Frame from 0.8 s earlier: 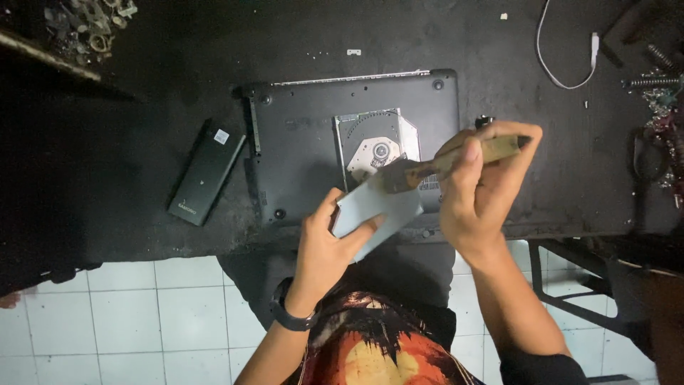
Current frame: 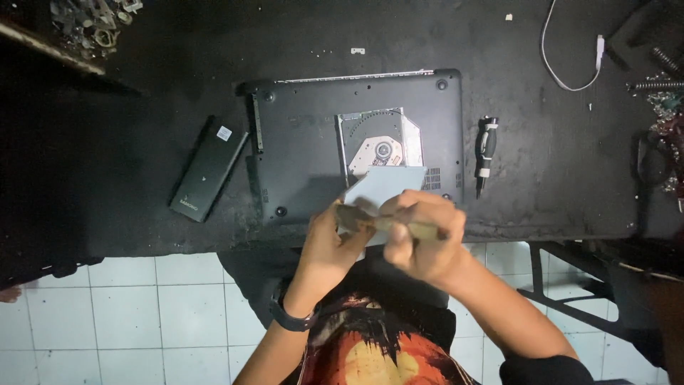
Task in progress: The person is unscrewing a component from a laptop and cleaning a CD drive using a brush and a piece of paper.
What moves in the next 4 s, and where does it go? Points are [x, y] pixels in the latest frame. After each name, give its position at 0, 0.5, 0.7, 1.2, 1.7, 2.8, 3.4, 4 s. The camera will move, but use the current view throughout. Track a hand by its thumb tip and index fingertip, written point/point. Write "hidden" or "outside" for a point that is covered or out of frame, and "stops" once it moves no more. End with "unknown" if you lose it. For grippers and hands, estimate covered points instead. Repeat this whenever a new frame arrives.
gray metal drive cover: [383, 198] [376, 197] [371, 181] [369, 186] [382, 202] [342, 211] [408, 267] [457, 183]
yellow-handled paintbrush: [387, 225] [456, 185] [396, 238] [447, 216] [482, 183] [524, 155] stops
left hand: [382, 222]/[375, 213] [311, 204]/[353, 176] [294, 197]/[344, 164] [306, 188]/[346, 164] [321, 199]/[357, 177] [327, 232]/[323, 205] [386, 242]/[377, 212] [355, 193]/[350, 169]
right hand: [398, 221]/[405, 204] [486, 180]/[489, 197] [406, 234]/[422, 237] [491, 182]/[511, 172] [495, 192]/[513, 174] [531, 161]/[548, 143] [469, 268]/[454, 230] [496, 188]/[491, 188]

